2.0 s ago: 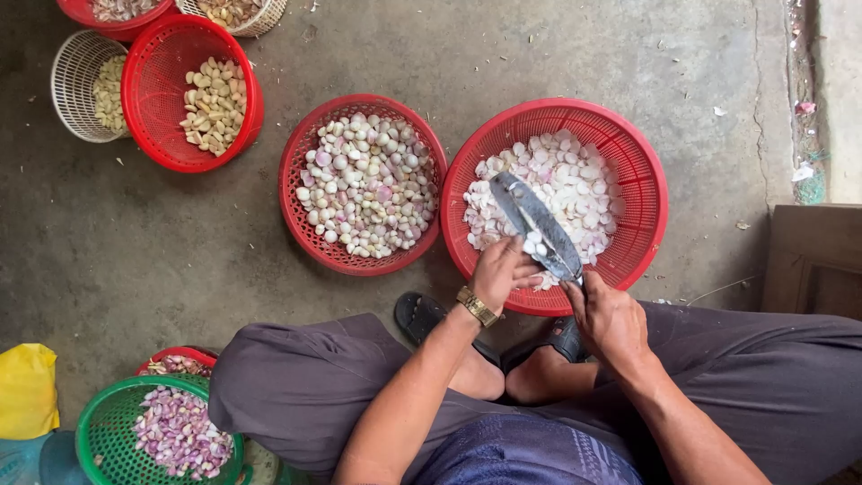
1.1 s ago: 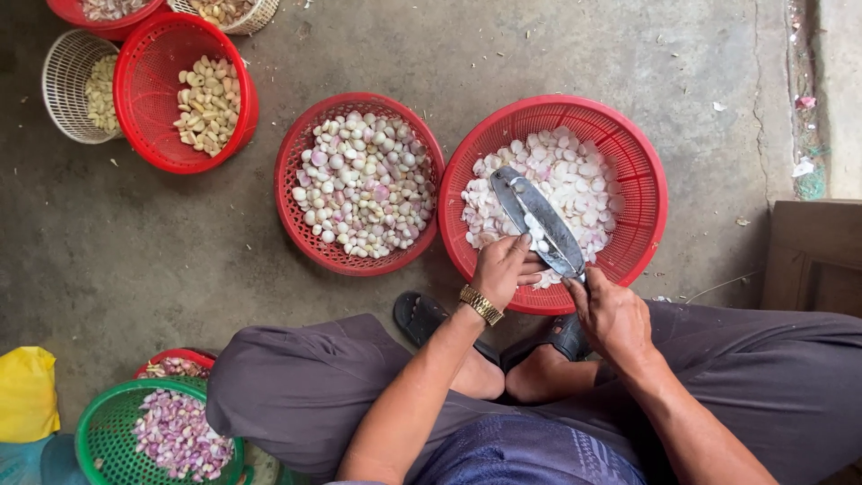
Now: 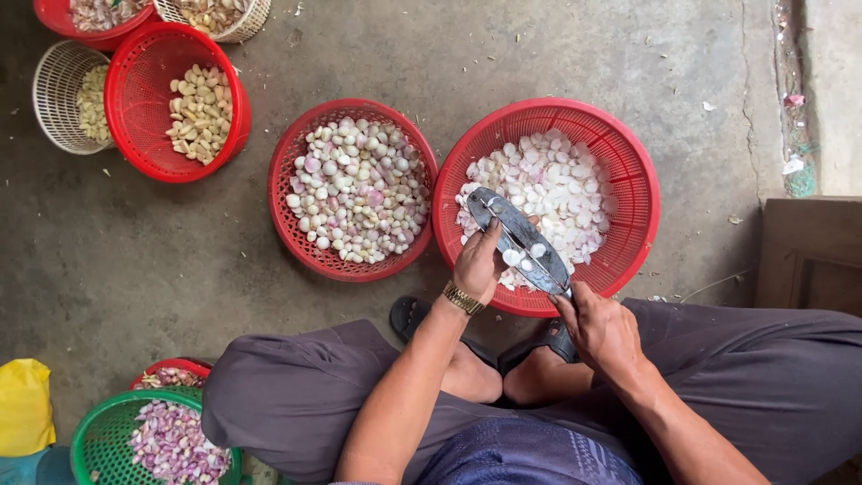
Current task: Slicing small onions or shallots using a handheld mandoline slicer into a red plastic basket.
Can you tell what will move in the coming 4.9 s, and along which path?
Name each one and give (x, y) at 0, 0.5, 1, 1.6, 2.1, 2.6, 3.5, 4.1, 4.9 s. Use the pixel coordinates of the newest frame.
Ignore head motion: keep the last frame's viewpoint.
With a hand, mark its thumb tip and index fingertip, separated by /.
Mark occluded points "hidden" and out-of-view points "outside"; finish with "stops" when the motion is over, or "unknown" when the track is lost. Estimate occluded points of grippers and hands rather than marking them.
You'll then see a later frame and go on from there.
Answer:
metal handheld slicer: (520, 242) (530, 234) (533, 229) (553, 213) (544, 227) (537, 225) (521, 236) (524, 227) (523, 235)
left hand: (495, 213)/(498, 233) (510, 218)/(515, 240) (512, 228)/(519, 244) (443, 307)/(419, 283) (375, 359)/(368, 366) (383, 358)/(376, 363) (503, 237)/(510, 244) (499, 229)/(513, 237) (494, 216)/(500, 235)
right hand: (558, 301)/(575, 302) (561, 293)/(579, 297) (563, 289)/(578, 291) (577, 279)/(589, 284) (574, 292)/(588, 294) (567, 291)/(578, 289) (556, 296)/(574, 291) stops

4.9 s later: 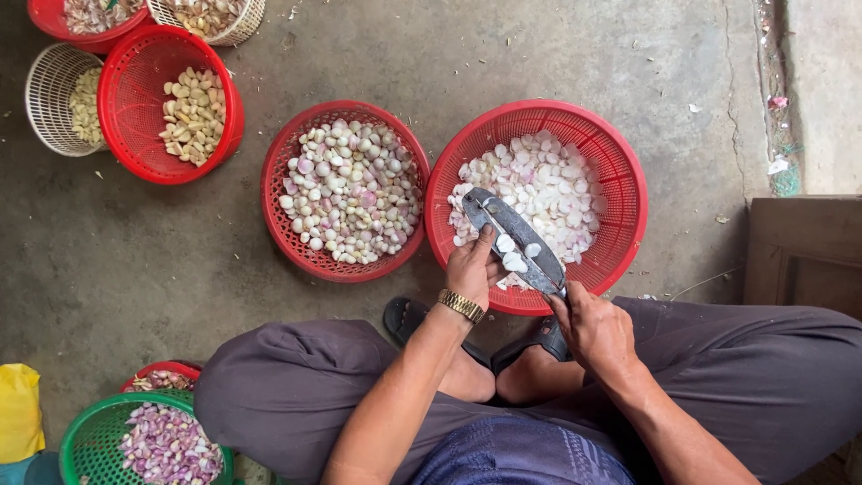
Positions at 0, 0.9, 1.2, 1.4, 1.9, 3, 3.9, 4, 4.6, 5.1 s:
metal handheld slicer: (516, 242) (522, 228) (512, 244) (512, 243) (523, 230) (530, 220) (528, 223) (514, 240) (524, 236) (535, 224)
left hand: (488, 224)/(494, 243) (514, 240)/(515, 251) (487, 217)/(490, 232) (485, 220)/(492, 224) (496, 226)/(511, 242) (381, 217)/(381, 215) (507, 226)/(509, 245) (492, 214)/(491, 230) (500, 228)/(499, 241) (401, 213)/(402, 207)
right hand: (552, 301)/(569, 298) (553, 289)/(571, 291) (550, 302)/(565, 300) (551, 301)/(566, 298) (554, 291)/(569, 290) (557, 285)/(570, 278) (556, 285)/(571, 281) (548, 297)/(561, 292) (552, 295)/(567, 295) (559, 285)/(571, 292)

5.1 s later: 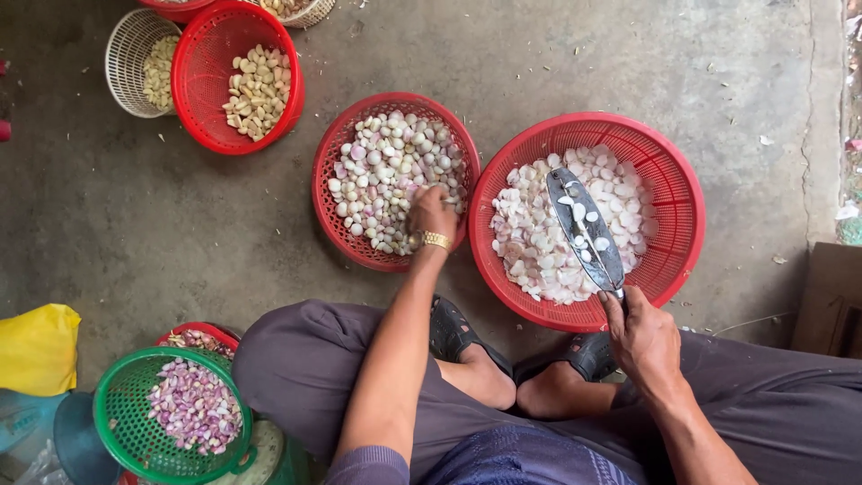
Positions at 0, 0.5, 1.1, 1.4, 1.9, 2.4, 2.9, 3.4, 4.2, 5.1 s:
metal handheld slicer: (586, 232) (584, 232) (560, 247) (563, 243) (567, 243) (570, 235) (577, 232) (571, 239) (585, 228) (548, 244)
left hand: (448, 206)/(449, 200) (430, 210)/(428, 204) (529, 197)/(539, 213) (534, 197)/(536, 230) (545, 213)/(544, 229) (551, 232)/(552, 247) (564, 237)/(566, 248) (549, 218)/(549, 244) (458, 218)/(458, 210) (513, 218)/(516, 204)
right hand: (605, 297)/(615, 306) (601, 296)/(612, 309) (591, 309)/(606, 306) (592, 306)/(609, 306) (593, 307)/(609, 314) (596, 297)/(611, 302) (597, 295)/(612, 303) (597, 301)/(614, 308) (599, 292)/(617, 300) (582, 304)/(596, 296)

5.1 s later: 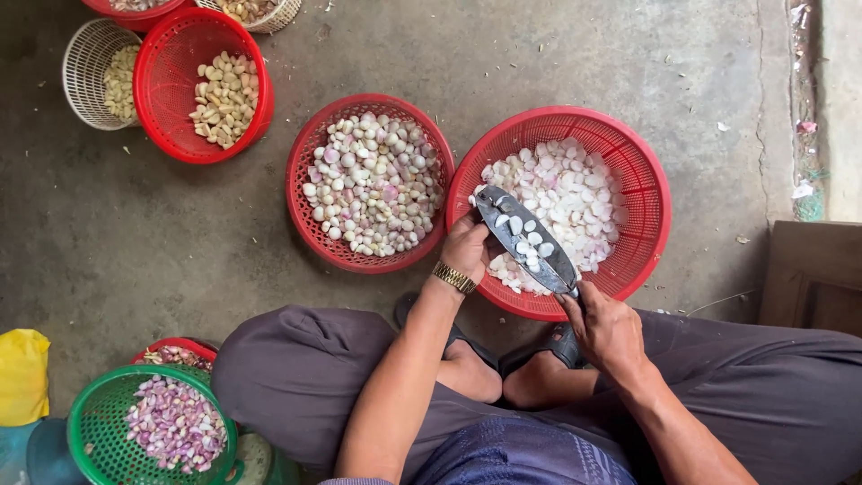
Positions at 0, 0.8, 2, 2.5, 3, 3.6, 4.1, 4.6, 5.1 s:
metal handheld slicer: (528, 242) (551, 234) (540, 242) (550, 235) (551, 236) (569, 220) (567, 221) (577, 218) (555, 213)
left hand: (493, 218)/(495, 204) (528, 218)/(538, 232) (525, 218)/(521, 234) (528, 218)/(539, 236) (526, 219)/(525, 249) (445, 183)/(438, 178) (441, 185)/(435, 183) (428, 178)/(426, 180) (415, 210)/(405, 202)
right hand: (564, 301)/(576, 292) (575, 292)/(592, 300) (568, 301)/(587, 310) (576, 296)/(588, 306) (575, 296)/(592, 306) (584, 281)/(598, 296) (584, 279)/(596, 293) (590, 282)/(601, 297) (568, 274)/(583, 293)

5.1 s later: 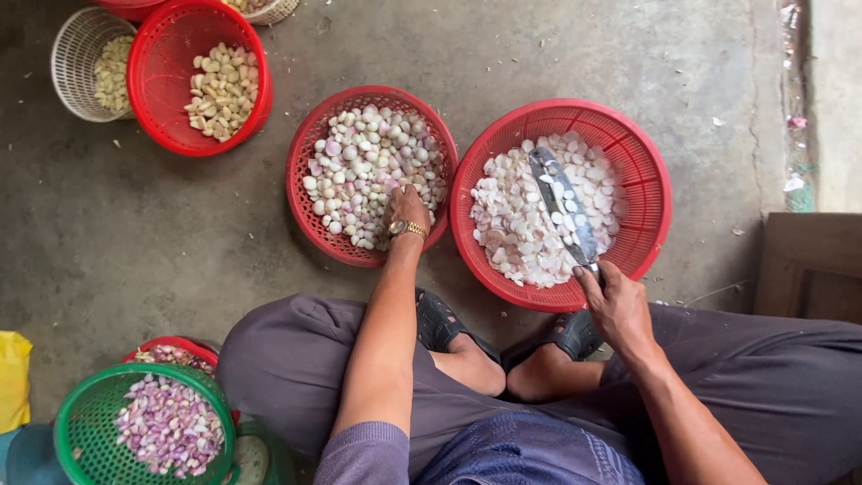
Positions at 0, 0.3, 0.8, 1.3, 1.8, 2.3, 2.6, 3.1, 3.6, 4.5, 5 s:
metal handheld slicer: (564, 209) (547, 222) (549, 225) (554, 225) (547, 219) (552, 212) (548, 221) (538, 244) (560, 245) (555, 255) (548, 252)
handful of peeled shallots: hidden hidden (448, 146) (421, 159) (472, 144) (468, 179) (498, 228) hidden hidden hidden hidden
left hand: (421, 204)/(411, 196) (418, 200)/(413, 193) (447, 145)/(450, 137) (427, 153)/(428, 156) (469, 134)/(465, 131) (467, 177)/(461, 165) (491, 214)/(497, 214) (518, 231)/(515, 241) (531, 226)/(536, 239) (531, 224)/(526, 226) (538, 214)/(530, 221)
right hand: (577, 271)/(591, 290) (548, 268)/(542, 289) (546, 267)/(541, 288) (546, 266)/(543, 285) (545, 268)/(537, 284) (567, 269)/(557, 294) (581, 279)/(591, 283) (576, 299)/(592, 300) (592, 303)/(609, 309) (584, 313)/(602, 319) (578, 308)/(596, 314)

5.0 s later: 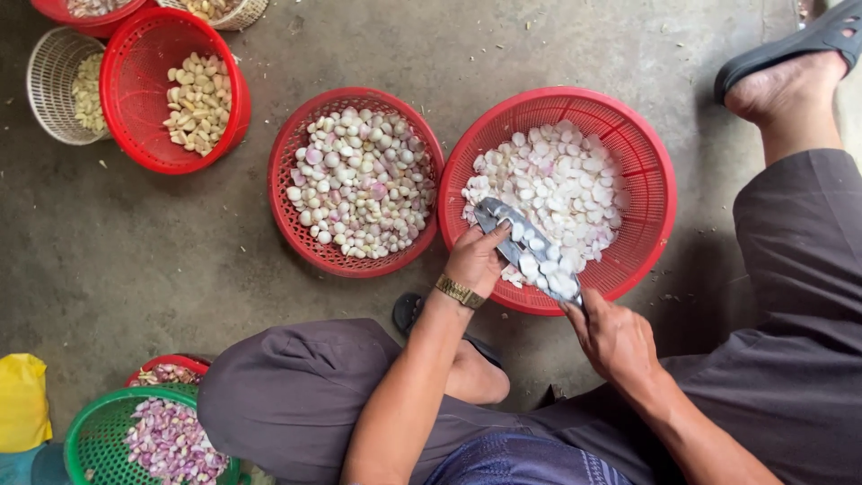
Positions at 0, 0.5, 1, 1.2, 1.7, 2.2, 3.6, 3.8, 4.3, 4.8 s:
metal handheld slicer: (531, 252) (541, 226) (538, 242) (549, 221) (562, 212) (548, 221) (531, 251) (543, 220) (533, 253) (545, 228)
left hand: (513, 216)/(506, 224) (525, 234)/(531, 242) (506, 219)/(514, 231) (533, 221)/(538, 240) (399, 225)/(402, 226) (417, 235)/(411, 233) (493, 226)/(499, 223) (519, 232)/(529, 233) (492, 201)/(502, 206) (521, 219)/(529, 232)
right hand: (566, 309)/(586, 313) (571, 284)/(590, 293) (573, 300)/(595, 308) (581, 283)/(598, 291) (588, 274)/(605, 284) (575, 282)/(587, 284) (570, 308)/(586, 309) (570, 277)/(587, 287) (565, 309)/(585, 320) (575, 290)/(592, 302)

